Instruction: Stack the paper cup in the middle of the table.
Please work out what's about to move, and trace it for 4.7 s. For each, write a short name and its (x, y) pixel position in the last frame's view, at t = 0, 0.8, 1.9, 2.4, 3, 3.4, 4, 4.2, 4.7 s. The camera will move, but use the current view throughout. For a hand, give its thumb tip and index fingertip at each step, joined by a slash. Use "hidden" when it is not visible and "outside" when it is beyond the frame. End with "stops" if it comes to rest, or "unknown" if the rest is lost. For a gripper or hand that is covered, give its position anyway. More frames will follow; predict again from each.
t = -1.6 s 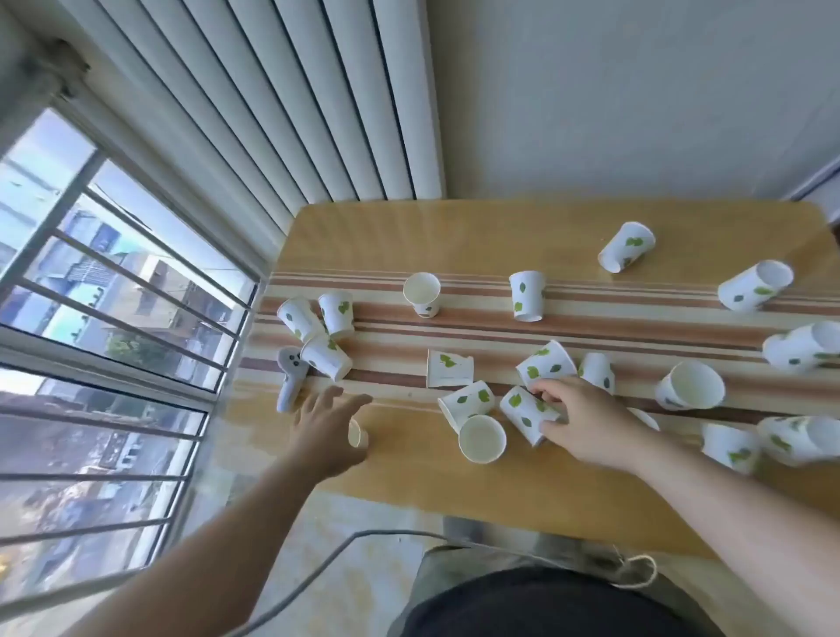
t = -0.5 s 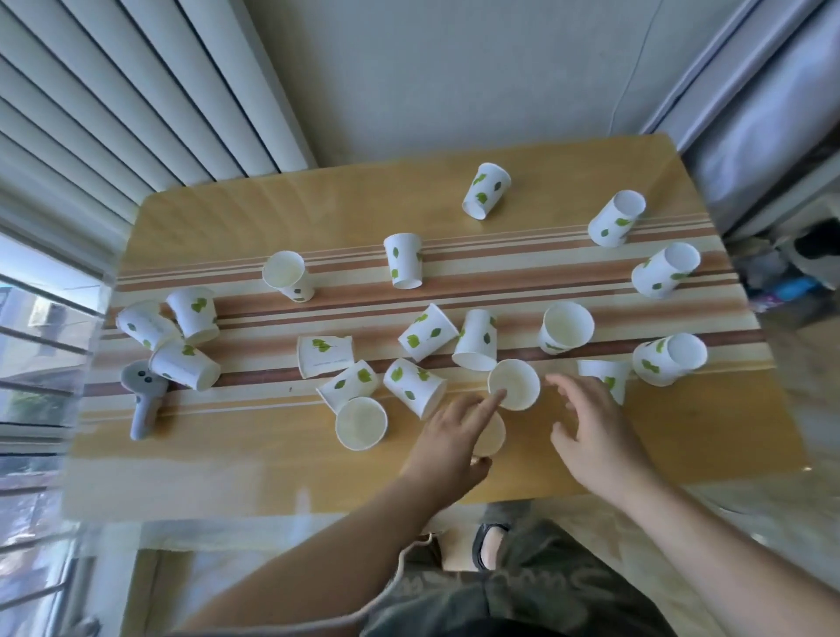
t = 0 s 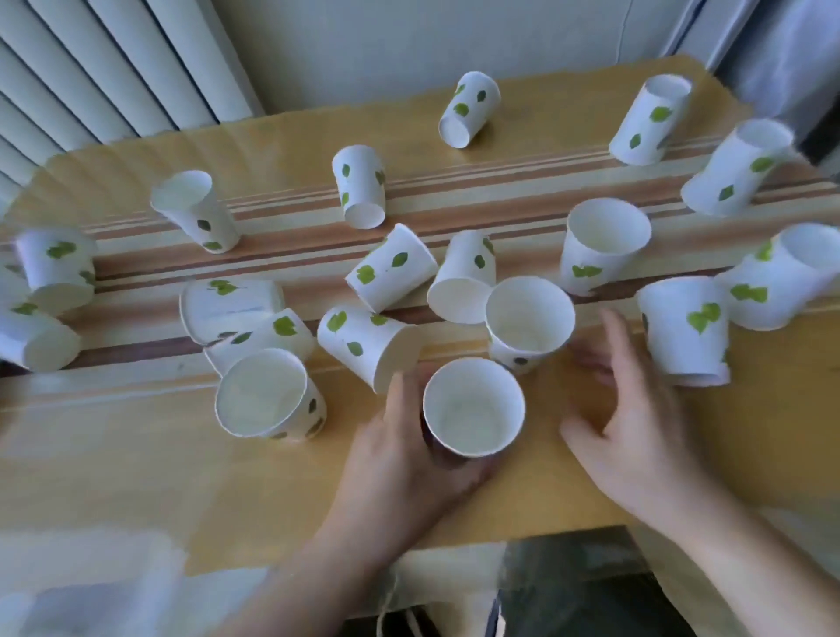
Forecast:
leaf-print paper cup: (472, 410) (466, 417) (459, 364) (458, 365) hidden hidden hidden hidden hidden
leaf-print paper cup: (528, 323) (528, 323) (458, 387) (457, 387) (466, 387) (463, 378) (471, 377) (472, 376) (416, 364)
leaf-print paper cup: (270, 397) (270, 397) (270, 397) (280, 378) (435, 346) (457, 335) hidden hidden hidden
leaf-print paper cup: (369, 345) (369, 345) (369, 345) (369, 345) (369, 345) (387, 355) (445, 324) (445, 332) (402, 323)
left hand: (494, 464)/(455, 382) (497, 464)/(476, 390) (287, 457)/(243, 410) (335, 443)/(278, 393) (475, 446)/(410, 302) (371, 395)/(401, 312) (481, 382)/(444, 281) (485, 403)/(425, 270) (291, 412)/(221, 332)
right hand: (561, 418)/(593, 306) (493, 358)/(569, 240) (435, 436)/(451, 368) (441, 437)/(456, 364) (440, 435)/(454, 370) (445, 426)/(462, 374) (449, 419)/(464, 367) (450, 420)/(463, 369) (401, 420)/(424, 373)

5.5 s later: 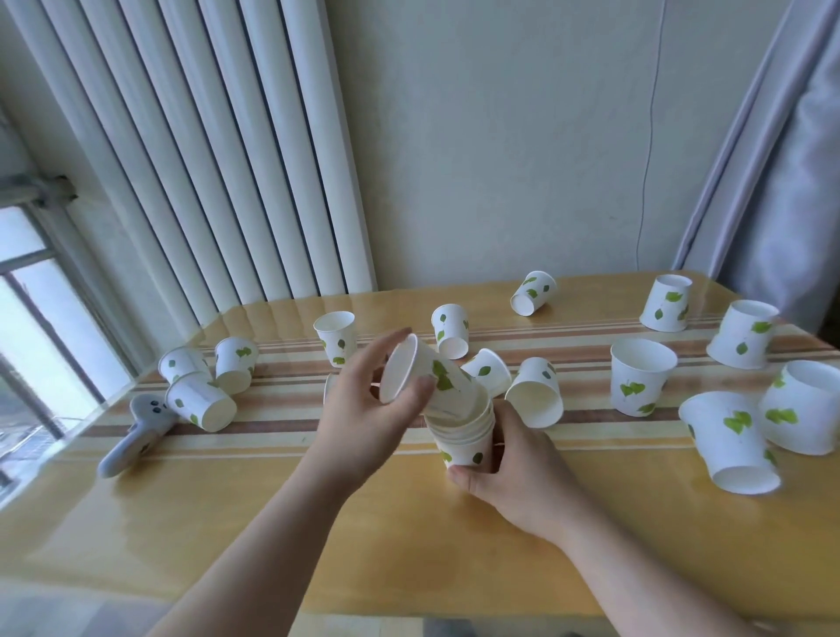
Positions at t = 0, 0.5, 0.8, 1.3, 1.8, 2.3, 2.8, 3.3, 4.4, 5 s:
leaf-print paper cup: (465, 443) (458, 435) (458, 435) (460, 438) (455, 439) (357, 403) (347, 396) (352, 393) (354, 390) (352, 386)
leaf-print paper cup: (428, 380) (447, 394) (444, 393) hidden hidden hidden hidden hidden hidden hidden
leaf-print paper cup: (329, 389) (329, 389) (361, 404) (420, 359) (440, 383) (337, 364) (328, 357) hidden hidden hidden
leaf-print paper cup: (201, 402) (201, 402) (201, 402) (201, 402) (201, 402) (213, 393) (234, 357) (310, 329) hidden hidden
leaf-print paper cup: (235, 364) (235, 364) (235, 364) (235, 364) (235, 364) (235, 364) (235, 364) (235, 364) (320, 315) (339, 345)
left hand: (427, 378)/(414, 325) (354, 386)/(328, 351) (364, 433)/(344, 376) (424, 363)/(405, 320) (333, 380)/(323, 357) (211, 380)/(168, 360) (241, 350)/(219, 341) (326, 346)/(280, 298) (331, 333)/(302, 283) (253, 351)/(238, 323)
right hand: (451, 472)/(467, 419) (451, 472)/(468, 424) (449, 472)/(467, 426) (451, 471)/(467, 424) (449, 471)/(462, 422) (346, 432)/(366, 390) (338, 423)/(353, 381) (341, 418)/(358, 379) stops

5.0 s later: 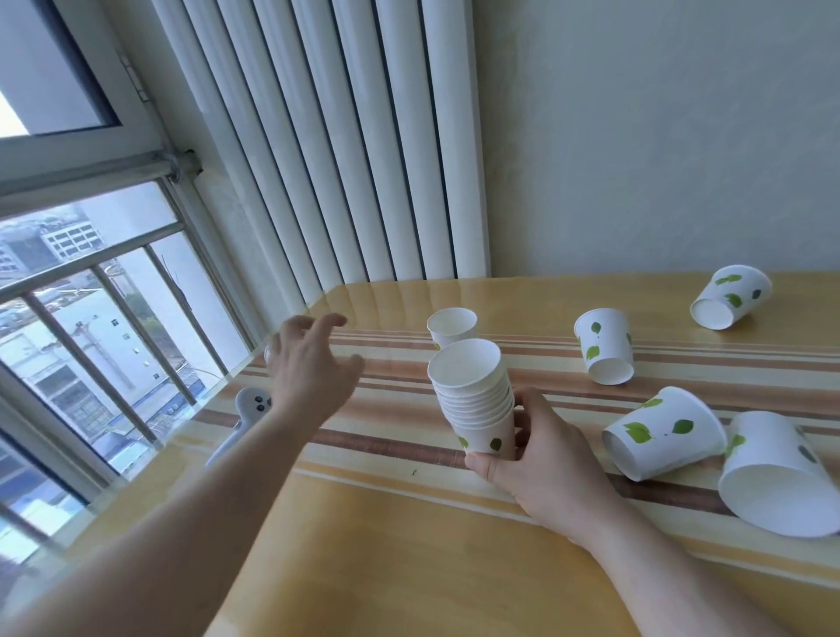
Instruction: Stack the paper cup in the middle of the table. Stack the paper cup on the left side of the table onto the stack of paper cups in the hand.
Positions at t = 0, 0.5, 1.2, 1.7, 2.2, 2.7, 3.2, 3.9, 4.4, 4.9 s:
leaf-print paper cup: (479, 420) (479, 422) (483, 427) (495, 416) (495, 417) (496, 422) (486, 424) (501, 424) (515, 447) (515, 431)
leaf-print paper cup: (272, 355) (335, 359) (455, 347) (485, 353) (484, 355) hidden hidden hidden hidden hidden
leaf-print paper cup: (451, 326) (451, 326) (451, 326) (451, 326) (426, 300) (477, 343) (495, 357) hidden hidden hidden
leaf-print paper cup: (664, 433) (664, 433) (664, 433) (664, 433) (664, 433) (664, 433) (664, 433) (680, 361) (623, 402) (545, 374)
leaf-print paper cup: (777, 473) (777, 473) (777, 473) (777, 473) (777, 473) (777, 473) (777, 473) (777, 473) (777, 473) (652, 439)
left hand: (359, 354)/(343, 319) (356, 380)/(335, 334) (474, 371)/(436, 335) (467, 349)/(421, 300) (436, 292)/(425, 294) (495, 376)/(436, 314) (519, 450)/(492, 420) (525, 464)/(507, 412) (540, 485)/(521, 402) (541, 475)/(519, 406)
right hand: (469, 459)/(491, 414) (468, 459)/(492, 414) (468, 456)/(493, 411) (476, 450)/(510, 414) (479, 449)/(508, 409) (478, 450)/(509, 411) (510, 492)/(503, 428) (707, 366)/(724, 393) (617, 429)/(644, 382) (732, 485)/(613, 401)

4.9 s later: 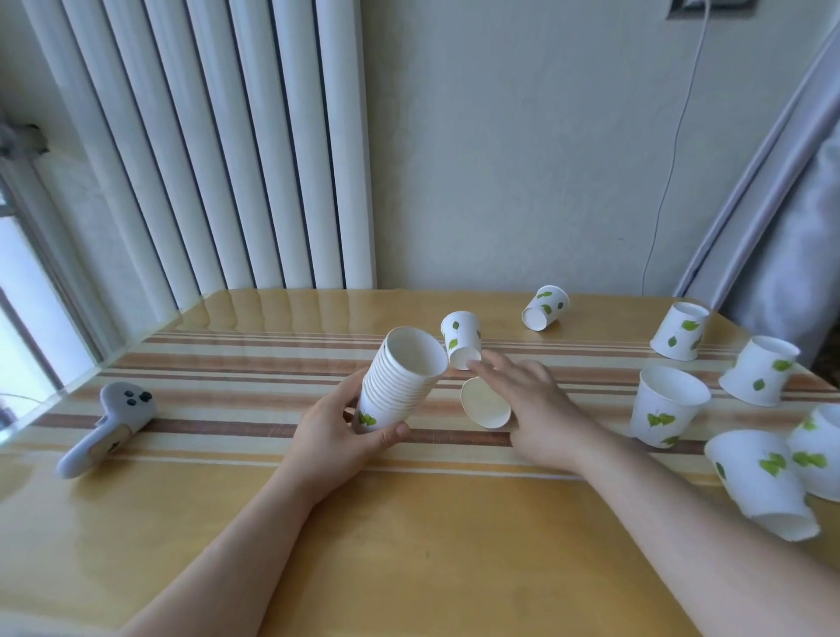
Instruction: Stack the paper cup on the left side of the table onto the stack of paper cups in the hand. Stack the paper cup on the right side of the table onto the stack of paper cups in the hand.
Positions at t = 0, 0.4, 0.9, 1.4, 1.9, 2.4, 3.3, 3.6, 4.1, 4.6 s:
leaf-print paper cup: (390, 395) (385, 393) (385, 396) (378, 382) (384, 388) (388, 396) (545, 403) (549, 404) (553, 408) (558, 415)
leaf-print paper cup: (488, 399) (513, 348) (454, 338) (407, 326) (421, 333) hidden hidden hidden hidden hidden
leaf-print paper cup: (461, 338) (461, 338) (460, 338) (459, 338) (486, 335) (460, 330) (567, 346) (575, 345) (585, 351) (600, 362)
leaf-print paper cup: (667, 406) (667, 406) (667, 406) (667, 406) (667, 406) (667, 406) (667, 406) (667, 406) (635, 389) (686, 323)
left hand: (409, 428)/(394, 376) (400, 424)/(386, 371) (399, 430)/(394, 371) (391, 418)/(382, 371) (398, 423)/(387, 367) (405, 426)/(397, 371) (559, 443)/(542, 398) (569, 442)/(546, 380) (568, 443)/(564, 378) (570, 453)/(557, 383)
right hand: (533, 422)/(461, 369) (510, 344)/(529, 328) (441, 361)/(459, 324) (469, 319)/(498, 300) (473, 335)/(505, 314) (433, 361)/(460, 316) (642, 476)/(640, 451) (641, 444)/(634, 423) (633, 394)/(656, 360) (719, 306)/(712, 308)

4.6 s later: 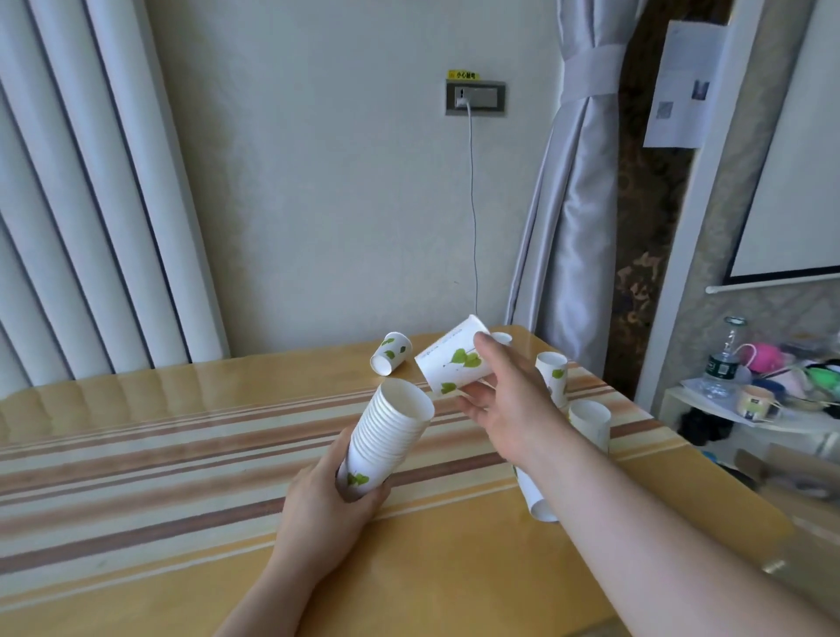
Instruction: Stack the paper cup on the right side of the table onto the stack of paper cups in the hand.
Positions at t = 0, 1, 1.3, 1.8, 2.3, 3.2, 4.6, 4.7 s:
leaf-print paper cup: (374, 457) (379, 461) (378, 461) (381, 462) (382, 461) (383, 459) (440, 396) (440, 396)
leaf-print paper cup: (457, 357) (421, 400) (422, 401) hidden hidden hidden hidden hidden
leaf-print paper cup: (537, 496) (508, 458) (494, 447) (449, 389) (431, 399) (426, 395) hidden hidden
leaf-print paper cup: (589, 424) (589, 424) (589, 424) (589, 424) (580, 436) (488, 367) (462, 342) (463, 342)
left hand: (388, 490)/(371, 427) (387, 493)/(371, 426) (387, 493)/(370, 424) (390, 498)/(372, 427) (389, 495)/(371, 427) (388, 494)/(374, 426) (450, 424)/(434, 386) (451, 423)/(435, 384)
right hand: (467, 342)/(464, 344) (501, 467)/(514, 441) (482, 458)/(505, 432) (426, 416)/(449, 375) (566, 443)/(569, 399) (463, 386)/(500, 341) (529, 371)/(535, 330) (522, 377)/(531, 342)

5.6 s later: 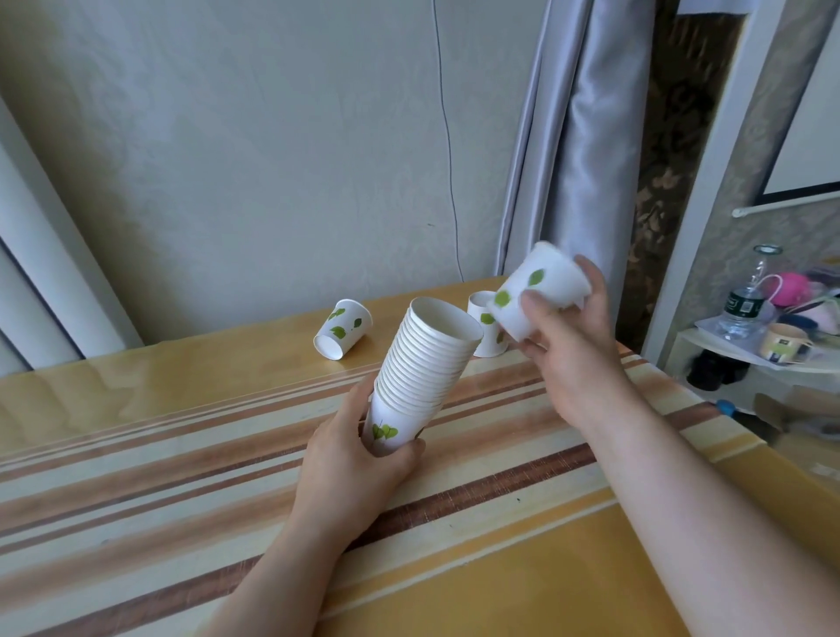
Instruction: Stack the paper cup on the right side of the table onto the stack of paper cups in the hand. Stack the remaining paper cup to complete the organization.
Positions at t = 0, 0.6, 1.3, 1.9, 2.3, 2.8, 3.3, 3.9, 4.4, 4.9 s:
leaf-print paper cup: (403, 405) (399, 402) (381, 401) (379, 403) (379, 405) (363, 393) (233, 405) (240, 403) stops
leaf-print paper cup: (539, 290) (449, 310) (433, 314) (427, 316) hidden hidden hidden hidden hidden hidden
leaf-print paper cup: (487, 324) (487, 324) (485, 342) (483, 280) (457, 289) (384, 296) (239, 310) (256, 305) hidden hidden
leaf-print paper cup: (343, 328) (343, 328) (343, 328) (343, 328) (343, 328) (343, 328) (343, 328) (335, 333) (277, 280) (255, 298)
left hand: (421, 445)/(405, 383) (413, 441)/(402, 382) (397, 430)/(368, 365) (393, 433)/(369, 369) (396, 430)/(367, 364) (388, 430)/(363, 384) (266, 431)/(220, 415) (263, 431)/(222, 397) (265, 433)/(232, 374) (266, 434)/(228, 397)
right hand: (520, 297)/(559, 263) (511, 332)/(507, 271) (489, 363)/(485, 309) (485, 278)/(474, 261) (451, 303)/(459, 252) (435, 348)/(439, 320) (412, 408)/(413, 383) (323, 321)/(328, 322) (257, 265)/(302, 234) (201, 379)/(261, 305)

